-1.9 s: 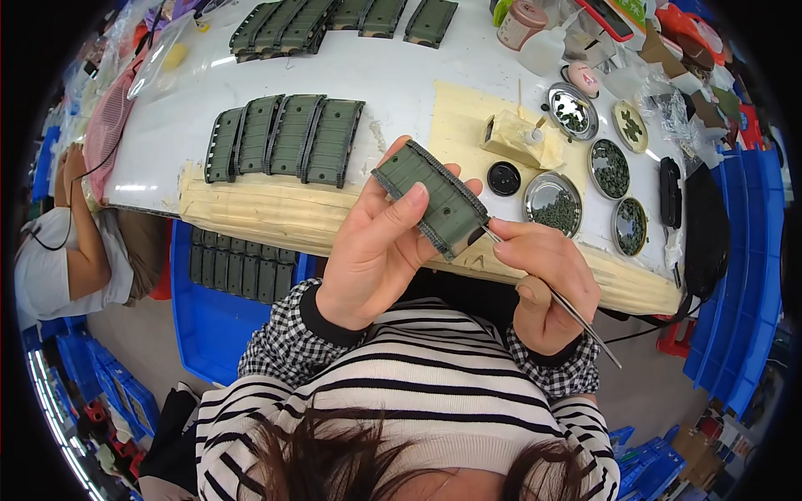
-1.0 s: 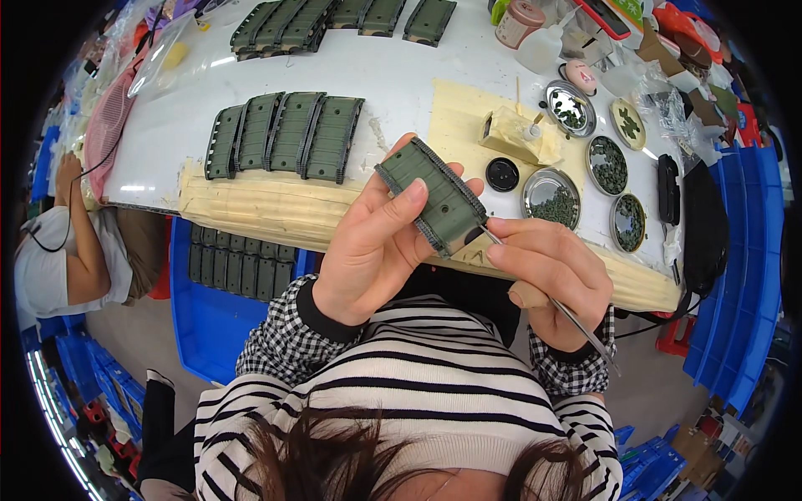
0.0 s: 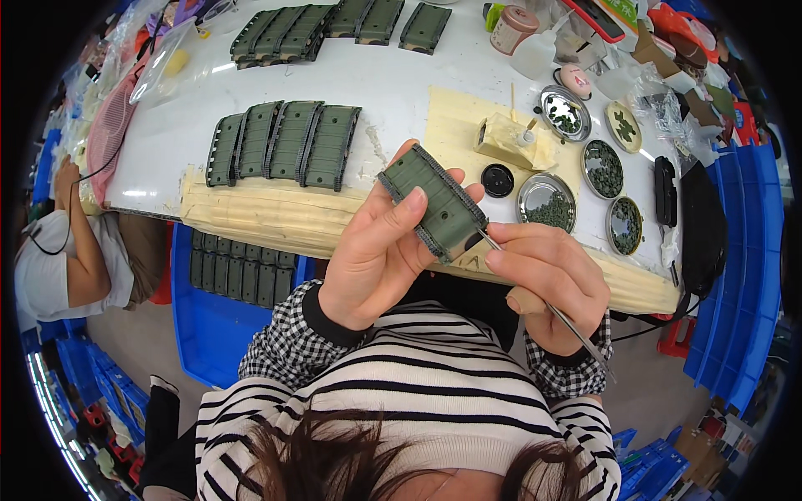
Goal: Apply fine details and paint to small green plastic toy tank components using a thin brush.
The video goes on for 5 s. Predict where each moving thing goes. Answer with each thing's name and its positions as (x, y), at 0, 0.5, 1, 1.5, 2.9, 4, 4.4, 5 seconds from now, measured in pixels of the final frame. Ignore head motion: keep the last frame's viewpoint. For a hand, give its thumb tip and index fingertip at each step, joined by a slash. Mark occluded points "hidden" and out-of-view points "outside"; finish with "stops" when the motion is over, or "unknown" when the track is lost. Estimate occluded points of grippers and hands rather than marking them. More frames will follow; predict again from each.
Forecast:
green toy tank hull: (432, 203) (425, 200) (417, 198) (431, 209) (474, 228) (474, 227) (470, 222) (425, 187)
metal tweezers: (549, 304) (550, 304) (618, 236) (595, 225) (573, 250) (571, 248) (572, 248) (560, 212)
right hand: (499, 291)/(494, 256) (498, 293)/(493, 257) (588, 211)/(576, 202) (564, 210)/(561, 207) (537, 237)/(513, 218) (538, 237)/(512, 215) (542, 234)/(514, 215) (521, 191)/(513, 185)

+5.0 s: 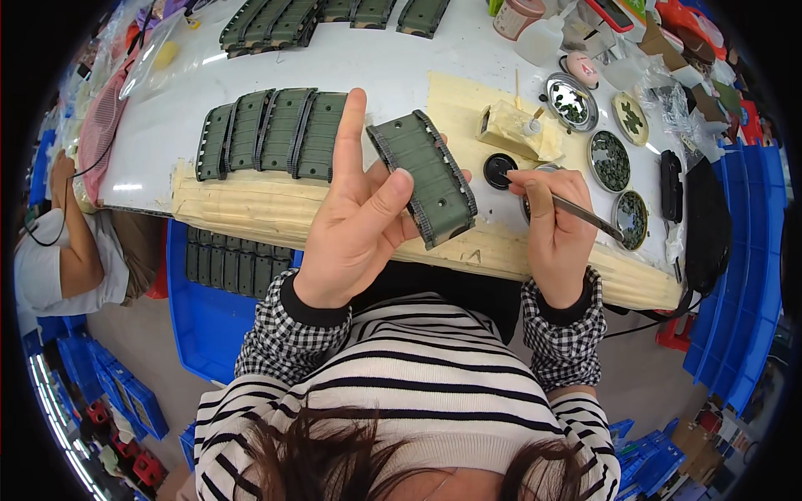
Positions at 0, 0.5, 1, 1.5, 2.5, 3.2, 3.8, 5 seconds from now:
green toy tank hull: (422, 178) (420, 174) (425, 174) (429, 174) hidden (445, 134) (449, 137) hidden
metal tweezers: (565, 205) (604, 250) (559, 268) (555, 270) (539, 297) (595, 284) (581, 295) (568, 317)
left hand: (397, 161)/(375, 97) (386, 154)/(399, 118) unknown
right hand: (525, 182)/(516, 175) (565, 215)/(536, 204) (513, 249)/(491, 227) (507, 250)/(488, 228) (482, 271)/(482, 237) (602, 304)/(554, 234) (549, 277)/(532, 228) (513, 320)/(521, 265)

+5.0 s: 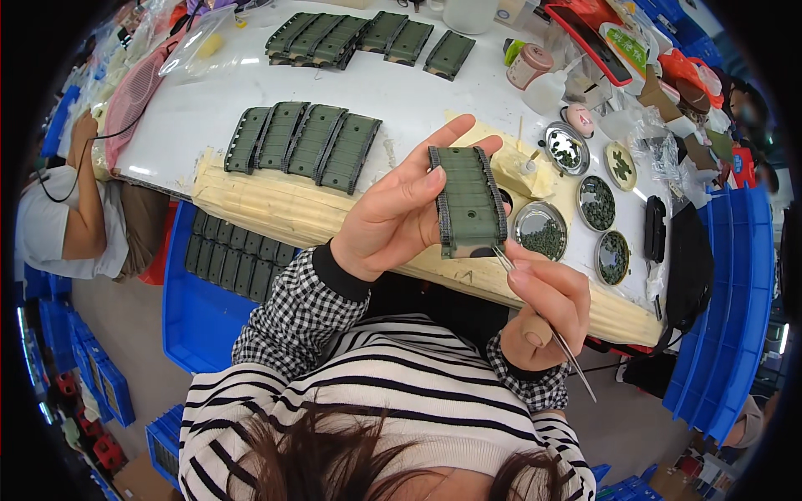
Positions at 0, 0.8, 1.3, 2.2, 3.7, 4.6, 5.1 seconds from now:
green toy tank hull: hidden hidden (468, 205) (473, 204) (472, 204) (462, 170) (498, 265)
metal tweezers: (548, 321) (552, 315) (556, 314) (549, 338) (549, 332) (563, 318) (570, 293)
right hand: (499, 323)/(509, 274) (509, 305)/(508, 271) (522, 305)/(510, 271) (505, 339)/(511, 283) (508, 341)/(518, 282) (551, 313)/(545, 261) (492, 287)/(567, 263)

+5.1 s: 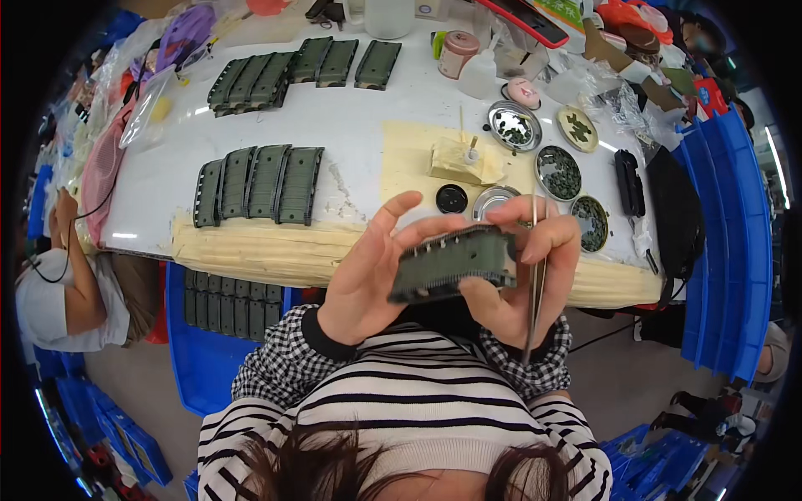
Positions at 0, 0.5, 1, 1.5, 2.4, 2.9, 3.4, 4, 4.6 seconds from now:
green toy tank hull: (454, 263) (434, 247) (423, 233) (421, 237) (418, 242) (430, 244) (433, 248) (434, 251) (438, 258)
metal tweezers: (533, 276) (593, 195) (588, 173) (548, 268) (504, 267) (485, 270) (476, 293) (611, 233) (595, 264)
left hand: (402, 242)/(428, 201) (437, 267)/(445, 218) (422, 254)/(427, 200) (432, 246)/(444, 212) (427, 257)/(392, 167) (431, 266)/(417, 188) (433, 270)/(422, 194) (439, 263)/(433, 194) (440, 276)/(443, 209)
right hand: (450, 287)/(523, 246) (590, 174)/(579, 170) (575, 169)/(581, 160) (479, 246)/(481, 227) (477, 220)/(478, 205) (470, 222)/(469, 203) (473, 240)/(462, 214) (603, 230)/(603, 217) (568, 236)/(571, 231)

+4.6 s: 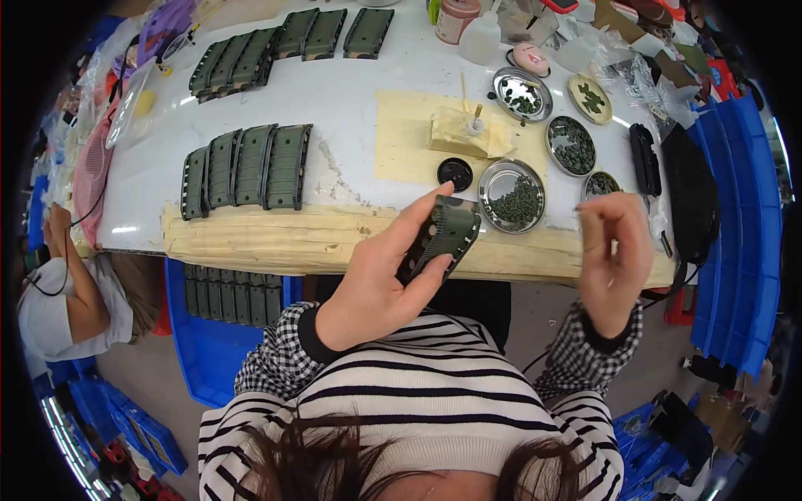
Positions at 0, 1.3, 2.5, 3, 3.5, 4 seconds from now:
green toy tank hull: (441, 240) (440, 237) (413, 252) (414, 252) (412, 214) (407, 237)
metal tweezers: (613, 248) (518, 279) (557, 200) (568, 195) (568, 170) (538, 222)
thin needle brush with wooden handle: (477, 113) (477, 113) (467, 173) (477, 169) (503, 123) (456, 187)
left hand: (443, 260)/(445, 186) (439, 255)/(444, 183) (393, 200)/(451, 190) (392, 204)/(448, 193) (413, 236)/(410, 167) (424, 252)/(430, 185)
right hand: (584, 216)/(587, 211) (474, 223)/(472, 191) (504, 154)/(489, 150) (515, 143)/(501, 143) (534, 113)/(536, 120) (479, 162)/(473, 165)

